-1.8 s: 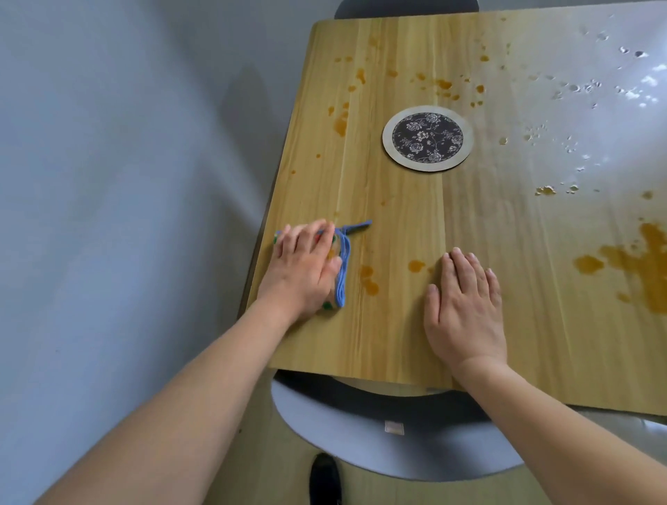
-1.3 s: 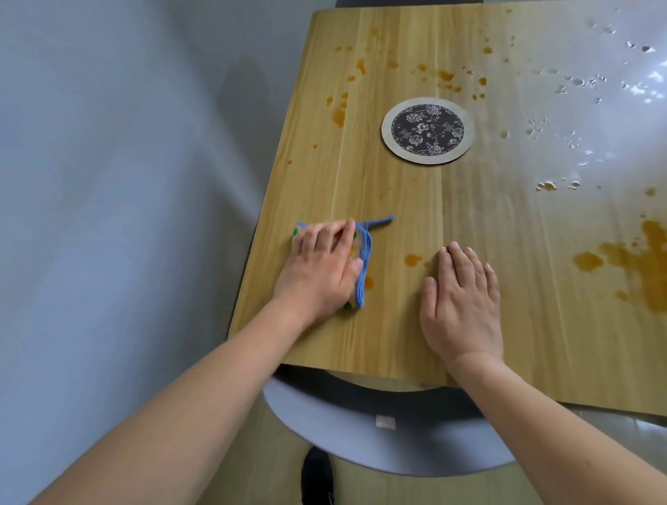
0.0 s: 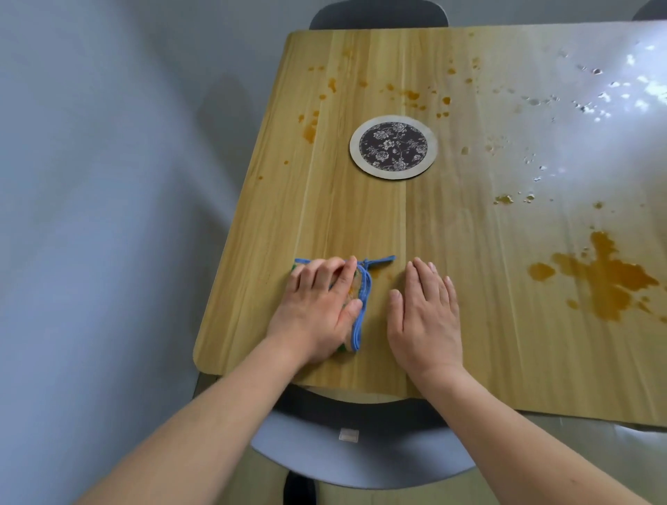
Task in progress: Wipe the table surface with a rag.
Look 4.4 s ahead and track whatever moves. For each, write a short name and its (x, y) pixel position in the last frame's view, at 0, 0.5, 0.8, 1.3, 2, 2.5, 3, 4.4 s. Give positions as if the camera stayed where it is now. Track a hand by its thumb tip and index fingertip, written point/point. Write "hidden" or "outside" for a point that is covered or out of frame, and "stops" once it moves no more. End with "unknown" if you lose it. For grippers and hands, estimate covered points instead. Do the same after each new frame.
polka-dot rag with blue trim: (328, 303) (340, 228) (359, 324) (370, 231) (390, 236) (403, 253) (430, 276) (401, 272)
left hand: (356, 297)/(347, 255) (367, 222)/(357, 190) (388, 326)/(375, 284) (396, 225)/(387, 195) (415, 228)/(406, 197) (430, 249)/(413, 216) (461, 269)/(442, 233) (422, 271)/(411, 241)
right hand: (396, 290)/(411, 261) (474, 293)/(480, 266) (476, 293)/(479, 268) (477, 296)/(480, 268) (478, 299)/(481, 271) (479, 292)/(480, 271) (525, 250)/(527, 237) (505, 205)/(509, 212)

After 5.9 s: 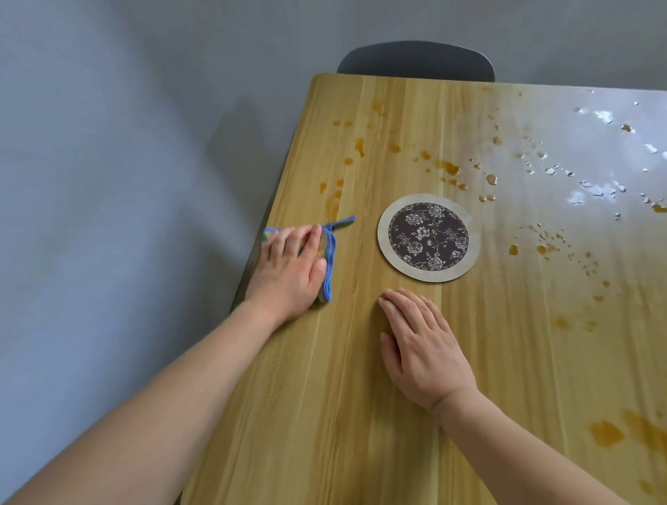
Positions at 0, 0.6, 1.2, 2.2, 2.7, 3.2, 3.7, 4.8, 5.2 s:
polka-dot rag with blue trim: (297, 263) (299, 302) (299, 276) (298, 278) (305, 243) (321, 156) (330, 141) (345, 131) (356, 98)
round black floral coaster with pale rim: (428, 237) (428, 237) (428, 247) (386, 416) (386, 416) hidden hidden hidden hidden
left hand: (320, 257)/(313, 223) (322, 297)/(316, 261) (322, 269)/(319, 233) (324, 273)/(318, 235) (326, 247)/(311, 212) (339, 157)/(330, 128) (346, 143)/(341, 119) (364, 133)/(357, 108) (376, 101)/(368, 81)
right hand: (385, 333)/(384, 301) (386, 293)/(394, 297) (406, 212)/(418, 191) (391, 256)/(379, 246) (387, 203)/(395, 185) (390, 190)/(399, 176) (389, 196)/(400, 179) stops

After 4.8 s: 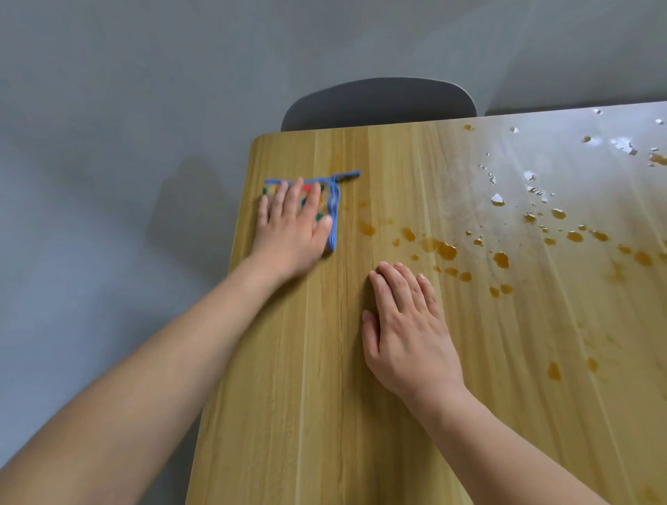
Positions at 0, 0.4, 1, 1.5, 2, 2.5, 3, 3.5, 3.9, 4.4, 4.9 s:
polka-dot rag with blue trim: (299, 213) (308, 163) (329, 155) (329, 237) (348, 164) (369, 255) (376, 161) (387, 179) (414, 290) (399, 260) (476, 481)
left hand: (324, 214)/(310, 181) (333, 166)/(320, 140) (356, 160)/(340, 133) (359, 247)/(343, 207) (373, 165)/(361, 138) (398, 256)/(378, 215) (403, 163)/(390, 134) (417, 180)/(401, 149) (448, 301)/(426, 256) (434, 262)/(411, 223) outside/(481, 418)
right hand: (369, 311)/(379, 275) (369, 314)/(379, 276) (370, 313)/(380, 276) (374, 314)/(377, 279) (460, 207)/(442, 195) (471, 206)/(444, 190) (472, 213)/(439, 183) (472, 211)/(441, 181) (475, 208)/(443, 183) (658, 318)/(627, 273) outside

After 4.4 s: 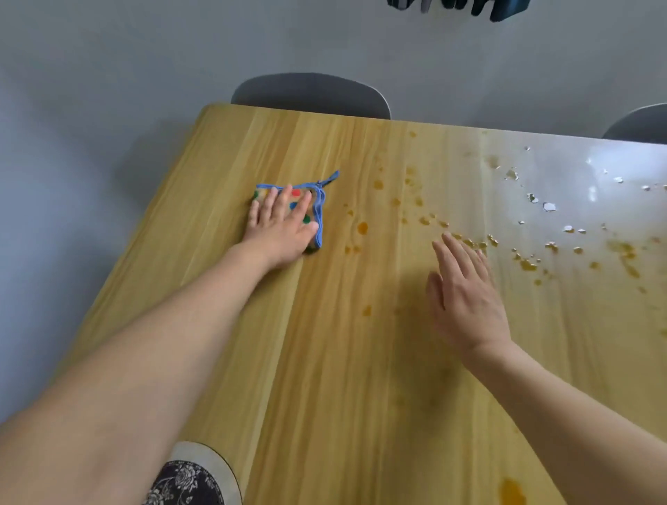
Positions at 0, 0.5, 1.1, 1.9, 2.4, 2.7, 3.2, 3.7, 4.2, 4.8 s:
polka-dot rag with blue trim: (288, 216) (273, 365) (315, 357) (343, 269) (348, 153) (362, 194) (386, 197) (391, 150) (363, 170) (353, 295)
left hand: (313, 221)/(305, 190) (302, 386)/(296, 328) (347, 373)/(335, 316) (370, 276)/(362, 234) (371, 156)/(363, 131) (387, 197)/(378, 165) (409, 201)/(409, 169) (414, 157)/(407, 131) (388, 174)/(379, 144) (379, 313)/(377, 265)
right hand: (435, 274)/(438, 246) (447, 334)/(459, 306) (477, 327)/(469, 317) (452, 175)/(444, 170) (453, 169)/(451, 172) (452, 173)/(448, 170) (453, 171)/(449, 160) (451, 174)/(448, 168) (453, 175)/(450, 170) (463, 284)/(472, 241)

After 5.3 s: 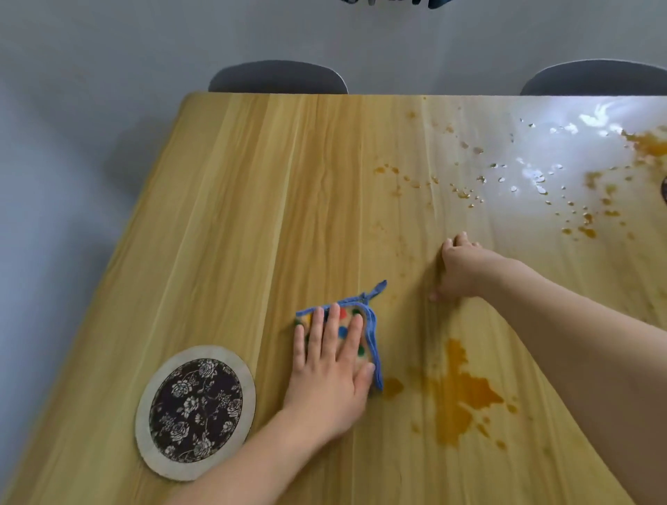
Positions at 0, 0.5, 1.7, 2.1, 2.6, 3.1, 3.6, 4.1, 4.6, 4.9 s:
polka-dot rag with blue trim: (337, 346) (325, 261) (339, 341) (405, 484) (422, 450) (409, 345) (395, 310) (387, 303) (402, 259) (366, 174)
left hand: (368, 361)/(353, 316) (354, 271)/(342, 234) (374, 348)/(356, 304) outside/(424, 437) (458, 471)/(441, 406) (442, 358)/(428, 311) (427, 320)/(412, 277) (415, 312)/(407, 269) (418, 275)/(424, 235) (393, 174)/(378, 150)
right hand: (426, 297)/(447, 238) (427, 297)/(449, 241) (456, 303)/(470, 272) (456, 302)/(468, 269) (456, 302)/(469, 273) (455, 301)/(468, 267) (462, 294)/(466, 265) (466, 252)/(491, 247) (451, 207)/(467, 161) (446, 200)/(469, 147)

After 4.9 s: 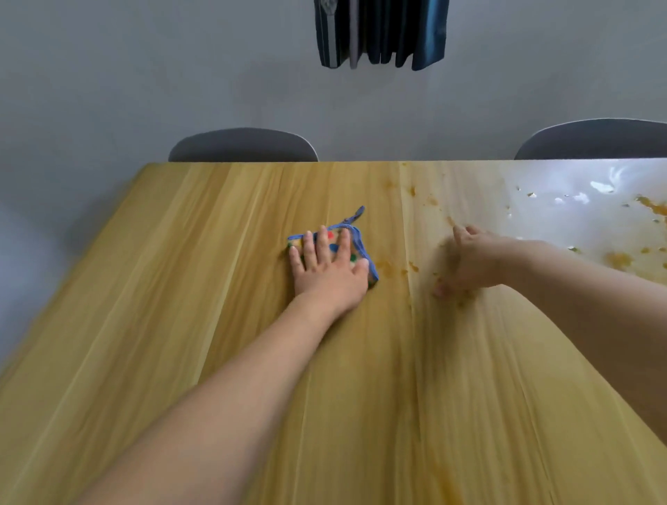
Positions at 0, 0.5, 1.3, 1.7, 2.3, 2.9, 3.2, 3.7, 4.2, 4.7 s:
polka-dot rag with blue trim: (329, 257) (339, 234) (384, 209) (360, 181) (409, 174) (432, 177) (437, 241) (431, 209) (446, 289) outside
left hand: (361, 258)/(345, 228) (368, 234)/(349, 208) (404, 211)/(398, 183) (382, 182)/(370, 159) (429, 174)/(425, 153) (456, 180)/(449, 158) (459, 248)/(458, 214) (457, 213)/(451, 186) (479, 298)/(470, 259) outside/(483, 451)
right hand: (428, 293)/(456, 224) (429, 293)/(450, 248) (457, 226)/(462, 205) (458, 221)/(459, 200) (460, 222)/(464, 194) (488, 228)/(494, 203) (490, 227)/(497, 204) (491, 226)/(502, 204) (532, 339)/(533, 281) (552, 458)/(558, 383)

